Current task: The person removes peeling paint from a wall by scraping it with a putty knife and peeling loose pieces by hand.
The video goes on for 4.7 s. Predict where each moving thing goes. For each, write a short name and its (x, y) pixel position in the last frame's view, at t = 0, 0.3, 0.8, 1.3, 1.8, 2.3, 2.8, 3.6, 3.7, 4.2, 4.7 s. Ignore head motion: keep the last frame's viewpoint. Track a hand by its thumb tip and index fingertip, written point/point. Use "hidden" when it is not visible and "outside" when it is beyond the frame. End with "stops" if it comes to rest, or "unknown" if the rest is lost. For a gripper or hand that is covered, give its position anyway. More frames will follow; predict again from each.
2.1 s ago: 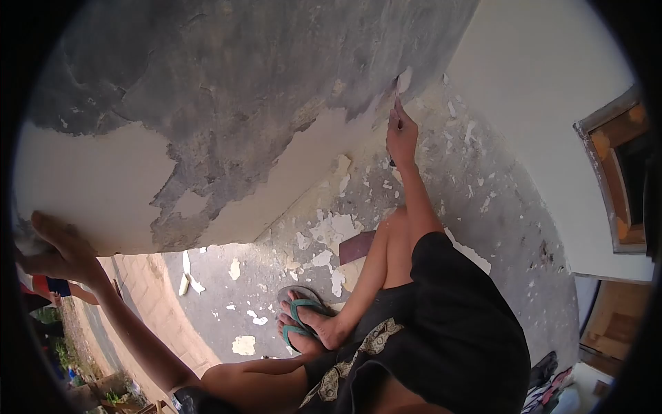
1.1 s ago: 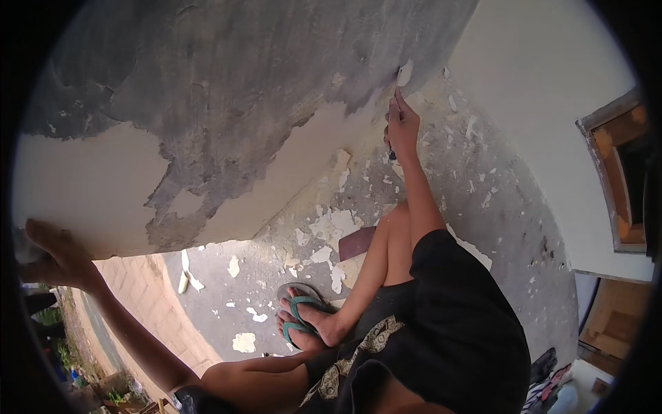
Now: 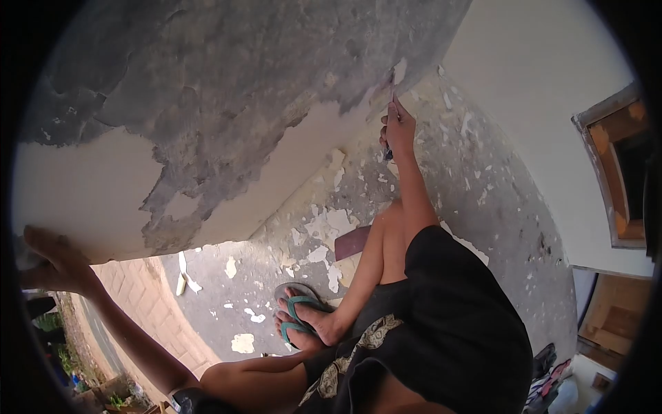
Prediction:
putty knife with pink-purple blade and black handle: (393, 110) (395, 110) (394, 113) (392, 111) (391, 112) (393, 115) (391, 118) (389, 123) (398, 110) (404, 120) (442, 161)
right hand: (388, 110)/(389, 98) (394, 106)/(392, 95) (391, 112)/(391, 101) (390, 111)/(391, 99) (389, 111)/(390, 100) (390, 117)/(391, 103) (391, 116)/(392, 103) (392, 113)/(394, 101) (394, 108)/(398, 97) (401, 117)/(392, 115) (439, 160)/(428, 159)

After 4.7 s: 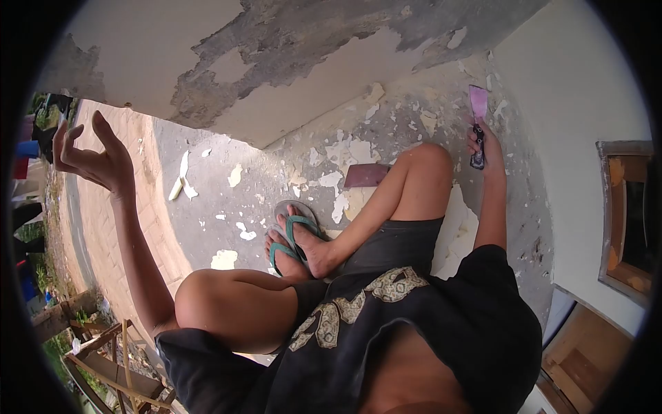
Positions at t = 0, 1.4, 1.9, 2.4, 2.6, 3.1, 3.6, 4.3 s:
putty knife with pink-purple blade and black handle: (478, 122) (269, 203) (275, 190) (263, 184) (247, 192) (288, 174) (273, 110) (277, 105)
left hand: (103, 106)/(78, 121) (262, 203)/(270, 202) (266, 192)/(276, 190) (255, 192)/(268, 186) (241, 195)/(251, 186) (262, 200)/(268, 190) (311, 240)/(308, 219) (311, 240)/(309, 221)
right hand: (476, 119)/(465, 117) (367, 108)/(375, 108) (343, 164)/(343, 148) (286, 150)/(276, 155) (252, 195)/(251, 179) (291, 186)/(280, 155) (271, 123)/(267, 96) (277, 116)/(268, 92)

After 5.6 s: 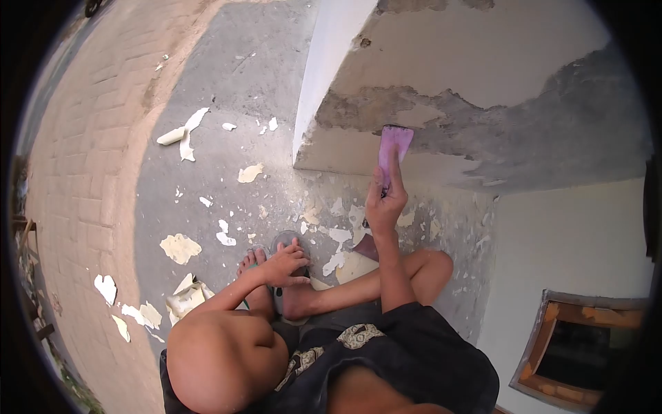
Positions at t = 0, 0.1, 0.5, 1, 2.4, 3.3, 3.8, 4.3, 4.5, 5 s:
putty knife with pink-purple blade and black handle: (389, 162) (390, 162) (387, 165) (390, 168) (395, 164) (332, 245) (342, 255) (439, 191) (439, 181) (436, 180)
left hand: (307, 283)/(309, 263) (307, 283)/(309, 263) (306, 281)/(308, 262) (307, 283)/(309, 264) (307, 282)/(309, 263) (311, 250)/(306, 228) (307, 247)/(307, 240) (294, 281)/(304, 250) stops
right hand: (375, 170)/(391, 147) (376, 170)/(393, 148) (375, 170)/(391, 147) (380, 176)/(390, 151) (385, 171)/(393, 148) (344, 265)/(333, 239) (368, 267)/(355, 252) (447, 204)/(440, 188) (448, 198)/(441, 183) (444, 191)/(435, 181)

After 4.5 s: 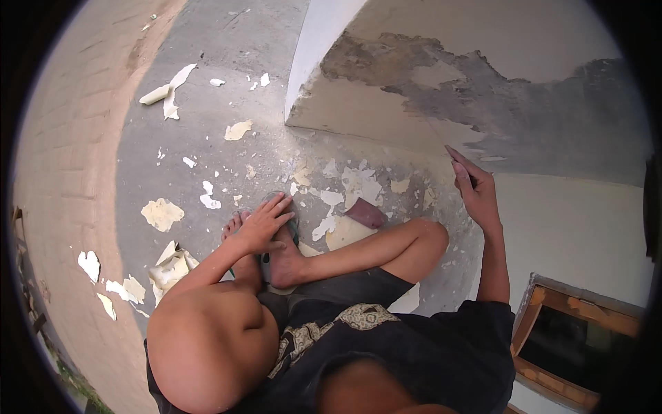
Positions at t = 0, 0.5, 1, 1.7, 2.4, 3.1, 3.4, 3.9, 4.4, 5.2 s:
putty knife with pink-purple blade and black handle: (447, 148) (444, 147) (439, 173) (507, 160) (511, 157) (508, 159) (510, 161) (503, 156) (494, 159) (411, 197)
left hand: (282, 248)/(294, 216) (281, 247)/(294, 213) (278, 214)/(285, 179) unknown
right hand: (456, 166)/(449, 151) (452, 159)/(442, 148) (451, 183)/(445, 166) (519, 171)/(514, 160) (518, 165)/(514, 155) (520, 171)/(516, 163) (521, 172)/(520, 163) (513, 162)/(513, 154) (510, 168)/(508, 159) (411, 212)/(417, 196)

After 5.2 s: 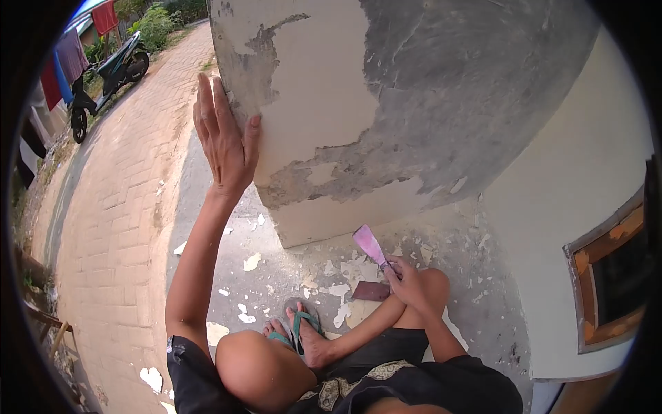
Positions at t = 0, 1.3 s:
putty knife with pink-purple blade and black handle: (381, 260) (395, 255)
left hand: (259, 116)/(221, 78) (193, 16)/(220, 13)
right hand: (385, 271)/(386, 257) (394, 270)/(401, 248)

